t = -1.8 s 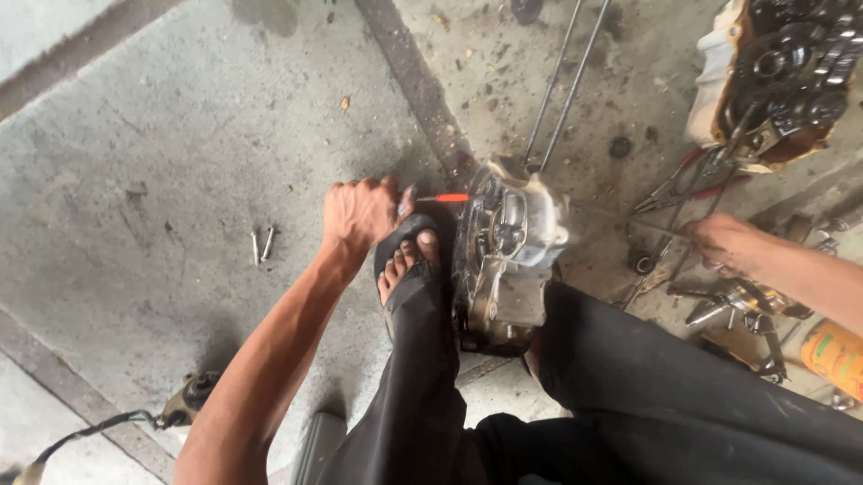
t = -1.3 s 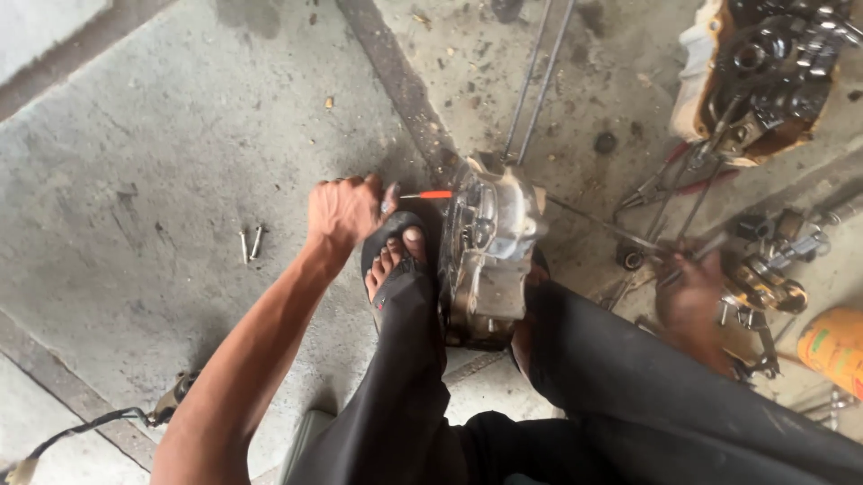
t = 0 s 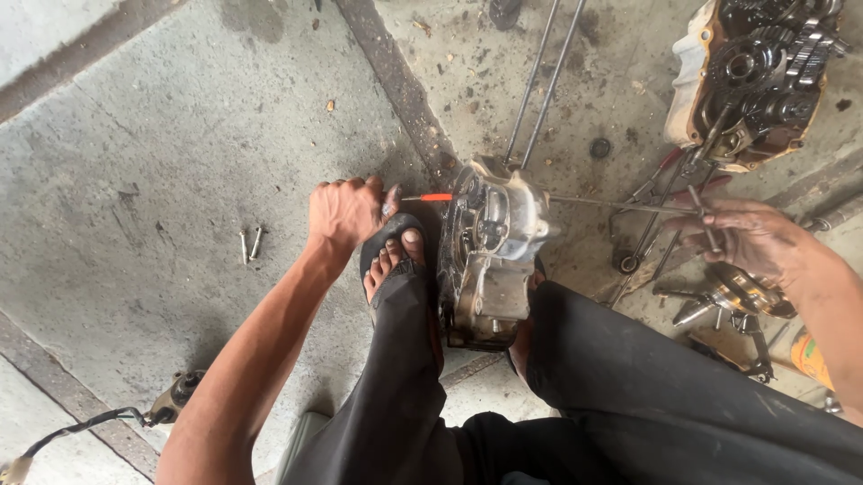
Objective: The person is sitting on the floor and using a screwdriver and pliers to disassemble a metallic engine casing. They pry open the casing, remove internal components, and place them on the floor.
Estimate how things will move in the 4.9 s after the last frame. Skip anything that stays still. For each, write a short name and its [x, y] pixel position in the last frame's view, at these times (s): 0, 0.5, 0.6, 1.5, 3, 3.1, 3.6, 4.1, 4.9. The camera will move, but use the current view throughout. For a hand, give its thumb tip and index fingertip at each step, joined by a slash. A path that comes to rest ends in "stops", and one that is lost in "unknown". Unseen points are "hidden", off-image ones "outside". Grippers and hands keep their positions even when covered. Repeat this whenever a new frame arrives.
metal T-handle wrench: [636, 206] [628, 220] [634, 201] [624, 205] [608, 231] [608, 229] [611, 226] [610, 218] [610, 217]
right hand: [704, 220]/[684, 212] [689, 257]/[683, 237] [719, 228]/[711, 198] [687, 209]/[681, 209] [667, 258]/[666, 248] [665, 258]/[667, 249] [665, 252]/[668, 247] [670, 243]/[666, 231] [666, 243]/[663, 235]

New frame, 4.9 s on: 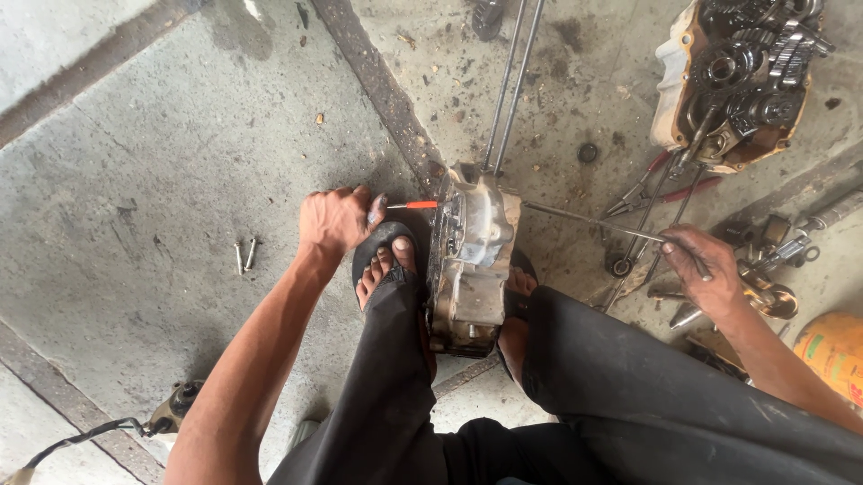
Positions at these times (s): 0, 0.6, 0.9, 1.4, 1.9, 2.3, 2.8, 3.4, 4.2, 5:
metal T-handle wrench: [607, 224] [608, 222] [608, 220] [611, 218] [630, 185] [612, 219] [600, 220] stops
left hand: [382, 194]/[352, 217] [384, 194]/[355, 214] [382, 194]/[355, 214] [385, 192]/[358, 211] [385, 192]/[366, 200] [381, 190]/[362, 197] [377, 195]/[351, 212] [365, 193]/[359, 202] [380, 195]/[358, 211] [378, 194]/[354, 214]
right hand: [663, 249]/[660, 240] [664, 245]/[659, 238] [709, 222]/[671, 211] [678, 214]/[663, 223] [794, 149]/[742, 160] [714, 203]/[698, 203] [665, 205]/[661, 213] [665, 210]/[660, 228] [663, 201]/[665, 218] [663, 200]/[665, 218]

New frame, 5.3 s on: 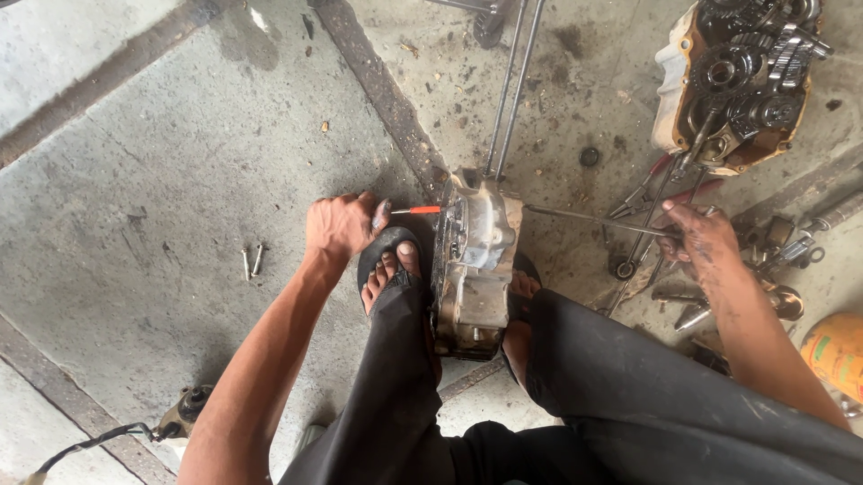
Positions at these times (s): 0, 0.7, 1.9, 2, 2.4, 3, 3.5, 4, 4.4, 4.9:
metal T-handle wrench: [607, 221] [606, 221] [611, 220] [611, 220] [607, 220] [607, 220] [604, 225] [603, 251] [611, 230] [602, 228]
left hand: [387, 202]/[361, 220] [386, 203]/[361, 221] [375, 199]/[366, 209] [386, 201]/[362, 217] [387, 201]/[362, 218] [387, 201]/[363, 218] [383, 199]/[362, 214] [391, 205]/[366, 215] [386, 199]/[365, 209] [355, 201]/[369, 198]
right hand: [666, 204]/[665, 223] [666, 204]/[662, 219] [676, 203]/[673, 219] [674, 203]/[670, 218] [666, 201]/[663, 216] [667, 203]/[663, 215] [662, 257]/[652, 261] [642, 264]/[642, 252] [667, 258]/[662, 254] [662, 248]/[655, 241]

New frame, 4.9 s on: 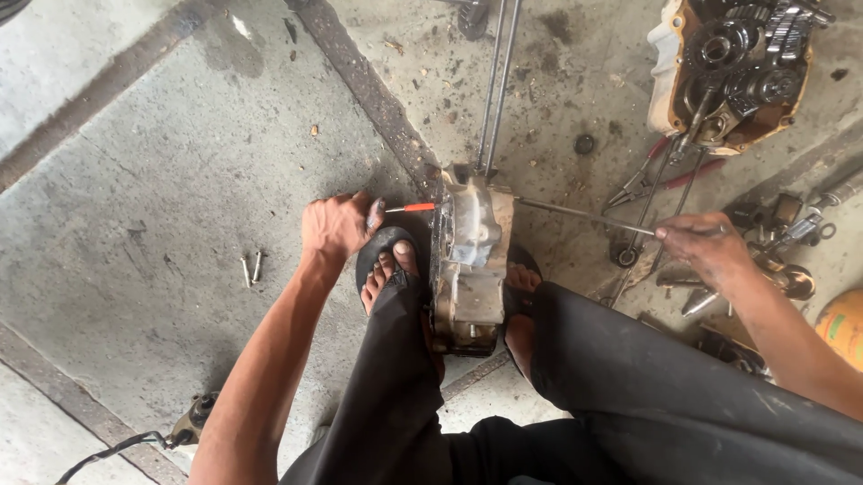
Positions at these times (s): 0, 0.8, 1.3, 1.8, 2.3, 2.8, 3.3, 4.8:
metal T-handle wrench: [601, 220] [600, 217] [598, 209] [622, 233] [597, 224] [594, 262] [568, 218] [568, 218]
blue patterned cloth rag: hidden hidden hidden hidden hidden hidden [756, 282] [683, 323]
left hand: [350, 203]/[364, 199] [370, 197]/[364, 203] [378, 198]/[356, 204] [379, 198]/[362, 203] [383, 199]/[362, 205] [380, 195]/[363, 200] [344, 198]/[327, 191] [366, 195]/[353, 201]
right hand: [664, 237]/[657, 231] [660, 235]/[649, 228] [662, 237]/[644, 218] [680, 246]/[674, 237] [661, 240]/[656, 238] [627, 324]/[632, 277] [642, 317]/[659, 291] [589, 276]/[594, 260]

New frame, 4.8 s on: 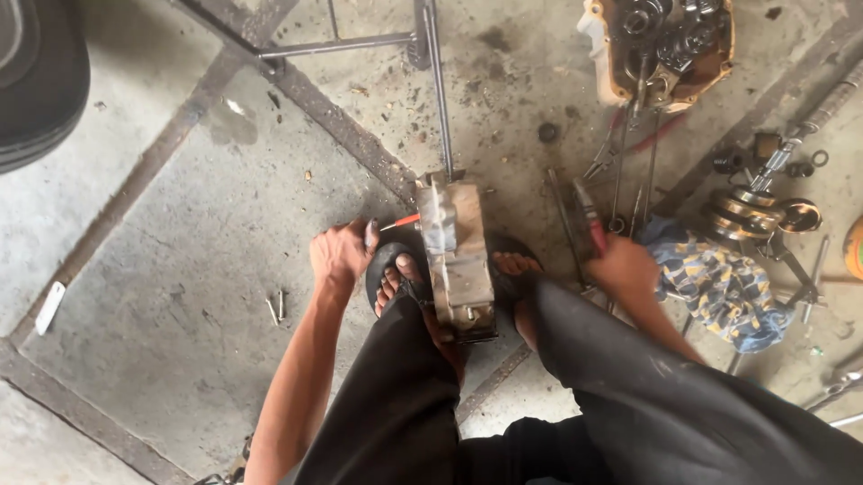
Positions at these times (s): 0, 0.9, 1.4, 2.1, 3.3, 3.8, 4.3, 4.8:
red-handled combination pliers: [592, 224] [529, 244] [530, 237] [526, 236] [541, 242] [535, 245] [533, 242] [533, 235]
left hand: [373, 224]/[364, 233] [374, 223]/[361, 242] [379, 226]/[359, 248] [380, 226]/[360, 248] [383, 225]/[363, 246] [382, 224]/[363, 246] [380, 222]/[363, 245] [383, 225]/[360, 254]
right hand: [596, 260]/[599, 246] [550, 278]/[534, 276] [535, 262]/[532, 253] [536, 261]/[533, 257] [553, 293]/[547, 270] [554, 289]/[546, 263] [549, 279]/[549, 281] [567, 272]/[551, 260]

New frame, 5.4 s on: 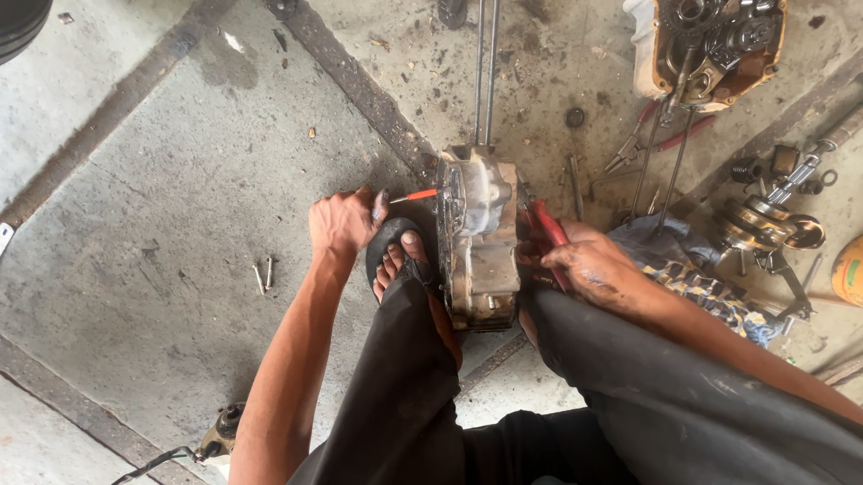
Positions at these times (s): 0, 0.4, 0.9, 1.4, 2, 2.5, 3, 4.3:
screwdriver with orange shaft sleeve: [394, 201] [393, 199] [393, 199] [392, 195] [390, 202] [388, 202] [387, 213] [392, 222]
red-handled combination pliers: [542, 224] [546, 221] [543, 227] [539, 226] [547, 226] [596, 216] [592, 200] [598, 228]
left hand: [385, 190]/[363, 210] [385, 190]/[363, 210] [384, 188]/[361, 213] [384, 188]/[361, 211] [381, 191]/[368, 202] [380, 194]/[360, 210] [378, 199]/[363, 216] [381, 209]/[363, 228]
right hand: [552, 256]/[543, 253] [574, 265]/[558, 251] [554, 269]/[551, 255] [547, 268]/[540, 247] [562, 268]/[542, 235] [651, 253]/[586, 230] [657, 211]/[573, 217] [647, 279]/[605, 244]

